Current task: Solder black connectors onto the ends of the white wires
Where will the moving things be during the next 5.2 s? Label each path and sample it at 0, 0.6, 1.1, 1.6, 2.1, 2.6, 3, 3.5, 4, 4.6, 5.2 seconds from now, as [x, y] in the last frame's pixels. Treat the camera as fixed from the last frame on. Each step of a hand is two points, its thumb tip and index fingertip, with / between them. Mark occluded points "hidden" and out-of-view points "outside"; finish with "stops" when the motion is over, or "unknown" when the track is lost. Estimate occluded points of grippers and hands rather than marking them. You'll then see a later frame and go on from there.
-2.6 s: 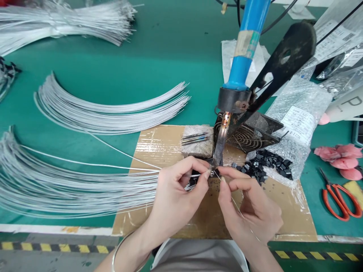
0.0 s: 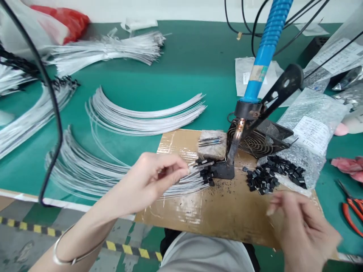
thin solder wire: [290, 219] [256, 226] [248, 221] [254, 206] [252, 210] [253, 208] [255, 209] [255, 207] [255, 207] [256, 209] [259, 213]
pair of white wires: [122, 162] [124, 167] [138, 161] [140, 156] [139, 159] stops
left hand: [152, 165]/[149, 178] [161, 197]/[157, 219] [168, 193]/[174, 202] [181, 184]/[177, 195] [180, 183]/[181, 192] [181, 186]/[182, 192] [182, 186]/[182, 196] [183, 187]/[182, 201] [182, 185]/[184, 198] [183, 186]/[186, 195] [186, 187]/[186, 200]
right hand: [243, 192]/[239, 195] [185, 206]/[191, 214] [183, 198]/[189, 215] [220, 181]/[201, 186] [193, 188]/[188, 185] [194, 188]/[190, 190] [194, 189]/[190, 190] [195, 188]/[191, 195] [196, 186]/[191, 190] [196, 187]/[191, 190] [205, 189]/[195, 185]

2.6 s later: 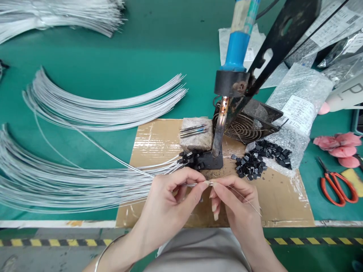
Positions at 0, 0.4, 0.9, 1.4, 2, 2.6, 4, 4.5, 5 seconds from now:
thin solder wire: [243, 197] [245, 198] [245, 196] [245, 196] [246, 199] [249, 202] [250, 202] [250, 205] [250, 206]
left hand: [168, 180]/[170, 186] [169, 180]/[170, 190] [170, 181]/[170, 195] [168, 179]/[171, 192] [170, 180]/[174, 189] [173, 181]/[173, 195] [172, 183]/[172, 197] stops
right hand: [181, 182]/[177, 184] [181, 183]/[178, 184] [182, 183]/[179, 189] [183, 181]/[178, 184] [183, 181]/[178, 184] [193, 182]/[182, 179] [189, 181]/[179, 179] [189, 183]/[179, 176] [188, 184]/[178, 179]

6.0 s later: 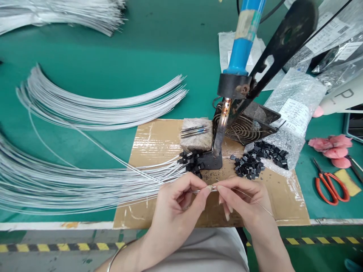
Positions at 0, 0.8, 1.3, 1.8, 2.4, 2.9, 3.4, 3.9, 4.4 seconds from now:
thin solder wire: [251, 199] [247, 198] [245, 199] [243, 197] [247, 194] [245, 195] [264, 199] [294, 197] [299, 196]
small black connector: hidden hidden hidden hidden hidden hidden hidden [259, 172] [264, 179]
left hand: [173, 185]/[174, 199] [172, 181]/[173, 193] [168, 180]/[173, 189] [168, 181]/[173, 192] [169, 184]/[174, 192] [169, 180]/[173, 188] [166, 177]/[170, 181] [168, 176]/[172, 180] [167, 175]/[170, 182]
right hand: [182, 185]/[179, 188] [191, 181]/[180, 176] [179, 184]/[178, 184] [179, 183]/[176, 186] [183, 184]/[180, 191] [184, 181]/[179, 184] [235, 174]/[202, 174] [227, 167]/[228, 167] [228, 171]/[233, 169]

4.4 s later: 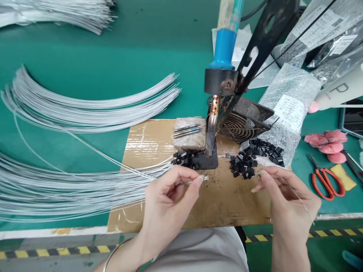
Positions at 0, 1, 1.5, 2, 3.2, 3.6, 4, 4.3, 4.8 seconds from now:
thin solder wire: [295, 193] [247, 196] [243, 198] [234, 192] [231, 186] [232, 187] stops
pair of white wires: [105, 157] [109, 157] [108, 156] [108, 152] [110, 148] stops
small black connector: [259, 177] [210, 183] [211, 183] [203, 165] [203, 158] stops
left hand: [161, 176]/[164, 183] [167, 180]/[170, 189] [168, 178]/[171, 187] [165, 165]/[167, 171] [164, 159]/[166, 166] stops
right hand: [224, 169]/[229, 167] [178, 177]/[177, 177] [185, 176]/[176, 174] [193, 173]/[193, 188] [187, 168]/[192, 181] [185, 169]/[189, 181] stops

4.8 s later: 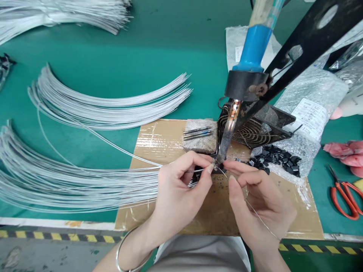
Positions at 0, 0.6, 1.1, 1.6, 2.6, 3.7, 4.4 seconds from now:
right hand: [195, 177]/[198, 190] [196, 177]/[198, 189] [194, 176]/[196, 188] [193, 177]/[195, 188] [190, 178]/[193, 187] stops

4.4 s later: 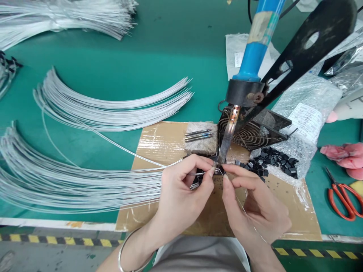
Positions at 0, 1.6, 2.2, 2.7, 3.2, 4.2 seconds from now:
thin solder wire: [243, 208] [243, 206] [294, 193] [303, 190] [292, 185] [290, 184]
pair of white wires: [124, 150] [124, 150] [114, 172] [102, 169] hidden hidden
small black connector: [219, 170] [219, 171] [201, 163] [188, 157] hidden hidden
left hand: [176, 168]/[182, 175] [177, 168]/[183, 176] [152, 176]/[164, 178] [132, 171]/[139, 172] [145, 175]/[144, 189] [124, 119]/[125, 119]
right hand: [190, 178]/[192, 185] [189, 177]/[191, 183] [257, 173]/[248, 172] [286, 179]/[260, 174] [272, 174]/[254, 175] [268, 173]/[252, 177]

